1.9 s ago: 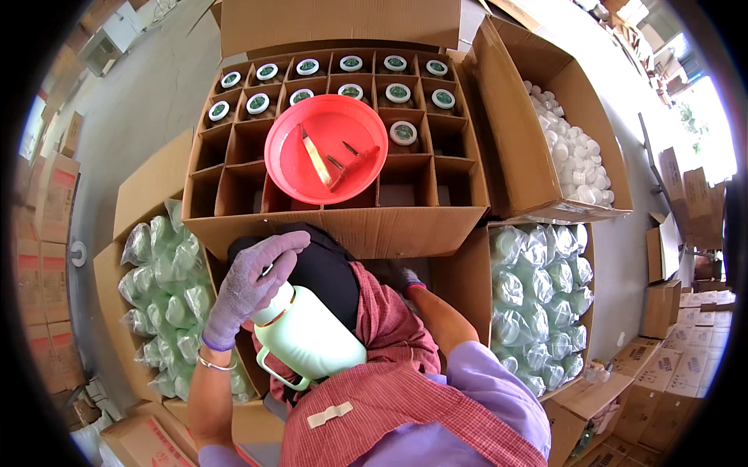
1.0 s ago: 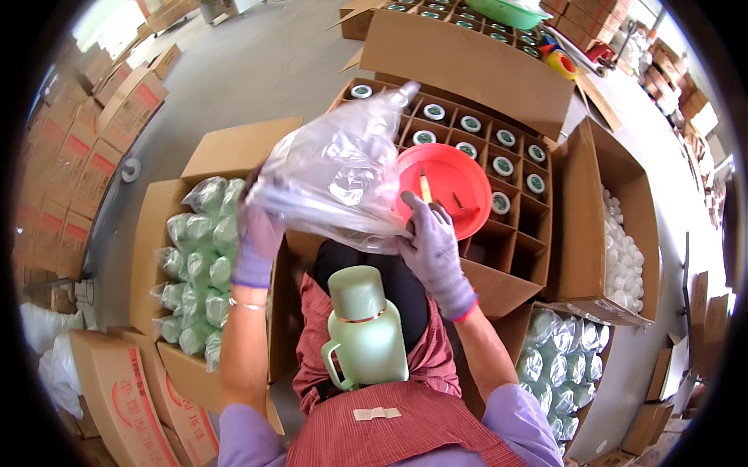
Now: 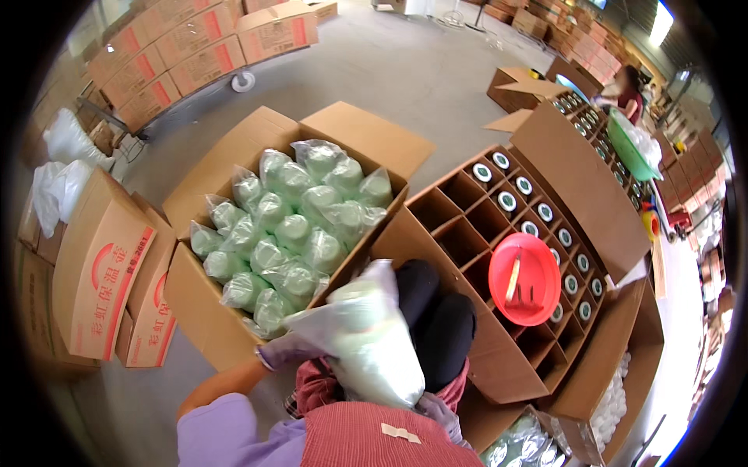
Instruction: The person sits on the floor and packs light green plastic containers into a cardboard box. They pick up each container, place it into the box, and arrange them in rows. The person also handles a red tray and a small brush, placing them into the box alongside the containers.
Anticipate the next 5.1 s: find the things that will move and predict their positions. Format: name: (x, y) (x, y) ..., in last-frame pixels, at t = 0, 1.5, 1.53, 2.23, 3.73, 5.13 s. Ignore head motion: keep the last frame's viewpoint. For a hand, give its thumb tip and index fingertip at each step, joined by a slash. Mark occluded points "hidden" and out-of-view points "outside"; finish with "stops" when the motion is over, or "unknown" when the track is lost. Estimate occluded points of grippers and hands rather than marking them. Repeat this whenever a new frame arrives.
cardboard box of bagged green jugs: (286, 239) (273, 236) (270, 241) (279, 224) (287, 220) (272, 138)
left hand: (339, 356)/(350, 337) (204, 353)/(194, 359) (208, 369)/(201, 375) (225, 237)/(226, 236) (210, 274)/(197, 267) (244, 181)/(241, 177)
right hand: (421, 411)/(418, 402) (364, 224)/(369, 197) (360, 233)/(367, 203) (364, 241)/(374, 208) (347, 246)/(348, 222) (403, 218)/(409, 197)

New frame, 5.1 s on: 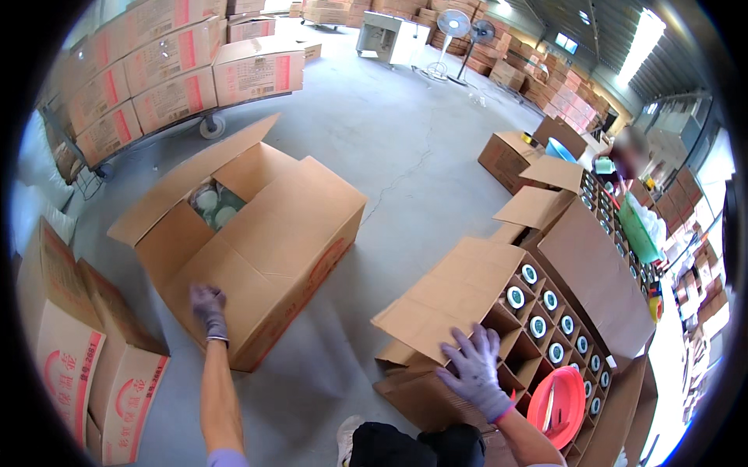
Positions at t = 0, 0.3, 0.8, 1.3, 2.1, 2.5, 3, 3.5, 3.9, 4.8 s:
cardboard box of bagged green jugs: (251, 239) (284, 240) (307, 289) stops
red plastic basin with tools: (556, 406) (556, 406) (556, 406) (561, 411) (561, 427) (551, 430) (565, 415) (536, 371) (476, 344) (478, 347)
left hand: (213, 287)/(208, 277) (265, 312)/(252, 282) (259, 291)/(246, 272) (527, 399)/(520, 397) (529, 418)/(524, 420) (521, 424)/(515, 424) (526, 419)/(524, 421) (498, 394)/(497, 390) (452, 378)/(447, 366) (440, 379)/(435, 369)
right hand: (438, 374)/(446, 347) (419, 371)/(426, 353) outside outside outside unknown

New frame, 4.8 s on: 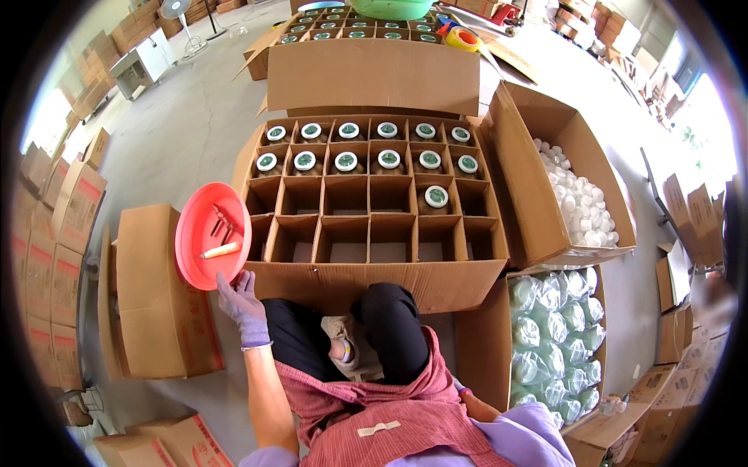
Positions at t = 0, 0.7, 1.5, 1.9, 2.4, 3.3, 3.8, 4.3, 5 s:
cardboard box of bagged green jugs: (161, 298) (161, 298) (161, 298) (154, 309) (172, 304) (176, 295) (206, 310) (179, 330) (193, 322)
red plastic basin with tools: (213, 236) (288, 199) (370, 147) stops
left hand: (217, 274)/(225, 269) (271, 234)/(283, 239) (164, 345)/(158, 356) (157, 378)/(158, 378) (208, 323)/(199, 324) (201, 307)/(188, 304) (254, 316)/(247, 318) (224, 366)/(221, 376) (186, 397)/(175, 395)

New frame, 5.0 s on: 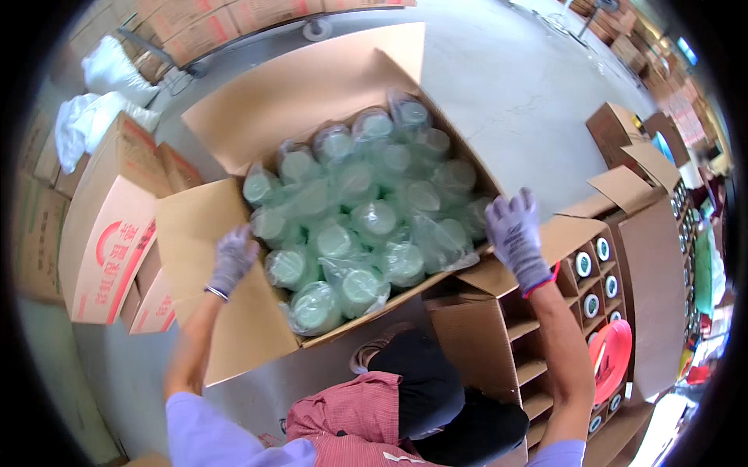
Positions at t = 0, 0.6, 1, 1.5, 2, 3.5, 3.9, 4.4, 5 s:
cardboard box of bagged green jugs: (356, 216) (376, 206) (358, 210) (369, 216) (367, 219) (351, 217) stops
bagged light green jug: (362, 290) (362, 290) (362, 290) (362, 290) (362, 290) (369, 292) (383, 282) (381, 278) (355, 292)
left hand: (256, 245)/(248, 226) (253, 193)/(244, 169) (226, 158)/(214, 147) (242, 175)/(238, 171) (258, 252)/(242, 235) (262, 249)/(254, 240) (270, 241)/(259, 230) (268, 243)/(258, 233) (302, 311)/(300, 312)
right hand: (496, 223)/(493, 208) (518, 198)/(535, 184) (505, 201)/(516, 198) (520, 212)/(529, 203) (382, 266)/(383, 263) (336, 296)/(333, 301) (353, 278)/(335, 280) (352, 309)/(353, 303) (313, 261)/(316, 262)

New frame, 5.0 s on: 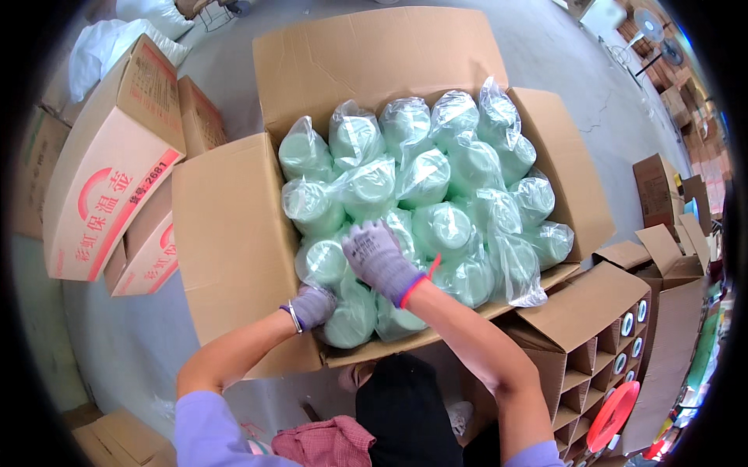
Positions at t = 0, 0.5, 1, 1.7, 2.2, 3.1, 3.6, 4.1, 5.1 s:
bagged light green jug: (395, 233) (404, 242) (414, 238) (392, 251) stops
bagged light green jug: (444, 230) (444, 230) (444, 230) (444, 230) (454, 227) (465, 225) (452, 228) stops
bagged light green jug: (311, 204) (311, 204) (311, 204) (311, 204) (311, 204) (311, 204) (318, 204) (313, 205) (324, 196)
bagged light green jug: (369, 188) (369, 188) (369, 188) (369, 188) (369, 188) (369, 188) (382, 183) (392, 176) (384, 181)
left hand: (324, 308)/(321, 309) (322, 307)/(321, 303) (321, 312)/(320, 308) (304, 251)/(304, 248) (303, 251)/(307, 241) (293, 187)/(304, 181) (300, 192)/(298, 187) (296, 180)/(296, 179) (332, 174)/(333, 164)
right hand: (357, 258)/(359, 259) (356, 238)/(358, 238) (355, 247)/(355, 244) (422, 211)/(421, 204) (412, 221)/(413, 216) (417, 227)/(417, 226) (354, 223)/(347, 205) (360, 221)/(356, 211) (340, 173)/(336, 151)

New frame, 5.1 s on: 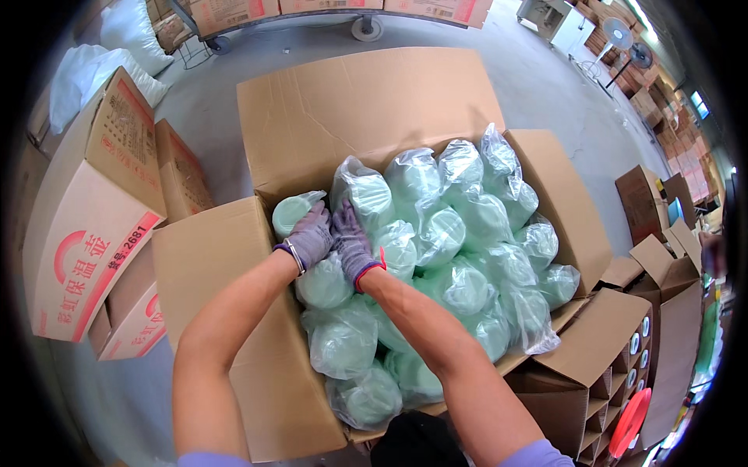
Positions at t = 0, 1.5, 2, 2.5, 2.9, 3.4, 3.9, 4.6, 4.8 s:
bagged light green jug: (365, 196) (346, 196) stops
bagged light green jug: (414, 177) (414, 177) (414, 177) (414, 177) (397, 184) (401, 162) (412, 178) stops
bagged light green jug: (441, 233) (441, 233) (441, 233) (431, 234) (435, 234) (463, 221) (448, 226) (428, 233) (428, 233)
bagged light green jug: (510, 265) (510, 265) (510, 265) (510, 265) (510, 265) (510, 265) (510, 265) (487, 265) (491, 257)
left hand: (326, 239)/(326, 227) (348, 230)/(335, 235) (337, 246)/(341, 240) (338, 230)/(335, 229) (388, 220)/(388, 212) (392, 204)/(395, 204) (384, 201)/(386, 198) (462, 273)/(453, 264) (463, 264)/(460, 251)
right hand: (334, 237)/(328, 212) (451, 219)/(446, 210) (448, 255)/(446, 253) (398, 244)/(398, 235) (384, 228)/(388, 215) (408, 229)/(406, 218) (430, 252)/(425, 245) (478, 322)/(475, 306) (478, 340)/(470, 323)

